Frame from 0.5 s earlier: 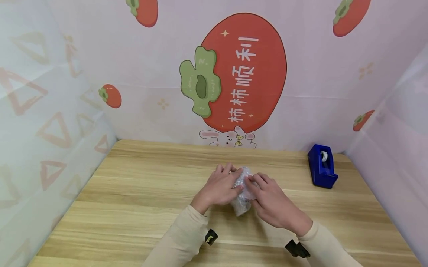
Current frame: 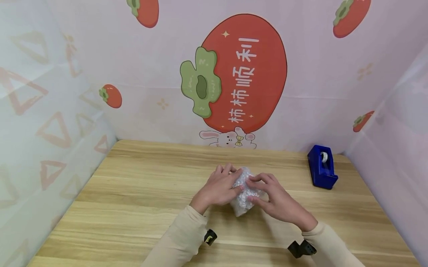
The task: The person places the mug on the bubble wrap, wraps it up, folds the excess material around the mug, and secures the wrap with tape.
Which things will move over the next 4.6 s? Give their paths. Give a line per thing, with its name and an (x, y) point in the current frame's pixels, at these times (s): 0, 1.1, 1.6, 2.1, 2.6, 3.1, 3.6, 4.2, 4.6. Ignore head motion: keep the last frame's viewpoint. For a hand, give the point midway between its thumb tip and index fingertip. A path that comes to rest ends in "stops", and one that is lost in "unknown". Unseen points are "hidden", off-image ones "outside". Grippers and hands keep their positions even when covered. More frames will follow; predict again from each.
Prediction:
right hand: (244, 189) (245, 189) (279, 171) (328, 175) (324, 176) (328, 168) (330, 175) (334, 180) (332, 183)

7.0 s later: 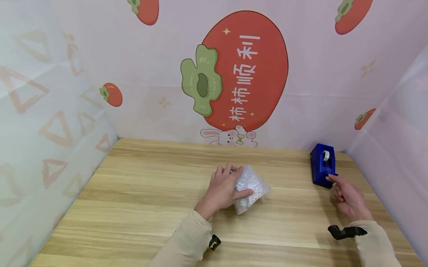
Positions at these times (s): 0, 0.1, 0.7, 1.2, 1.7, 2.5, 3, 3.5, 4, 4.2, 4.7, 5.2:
strip of clear tape: (331, 182) (331, 183) (323, 184) (296, 182) (263, 180) (248, 183) (247, 182) hidden hidden hidden hidden hidden
right hand: (328, 176) (328, 176) (319, 178) (293, 178) (259, 181) (243, 185) (242, 183) (245, 180) (246, 179) (245, 179) (250, 179) (254, 183)

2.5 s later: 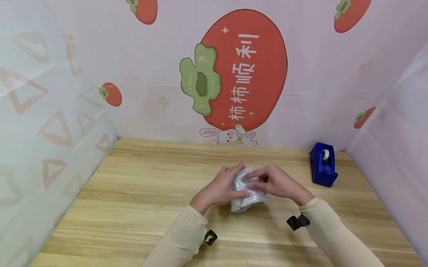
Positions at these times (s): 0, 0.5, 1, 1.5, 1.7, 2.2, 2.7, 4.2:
left hand: (245, 178) (244, 178) (244, 177) (244, 177) (243, 177) (244, 177) (244, 178) (227, 175)
right hand: (242, 184) (242, 182) (245, 179) (245, 179) (244, 178) (249, 178) (254, 182) (256, 188)

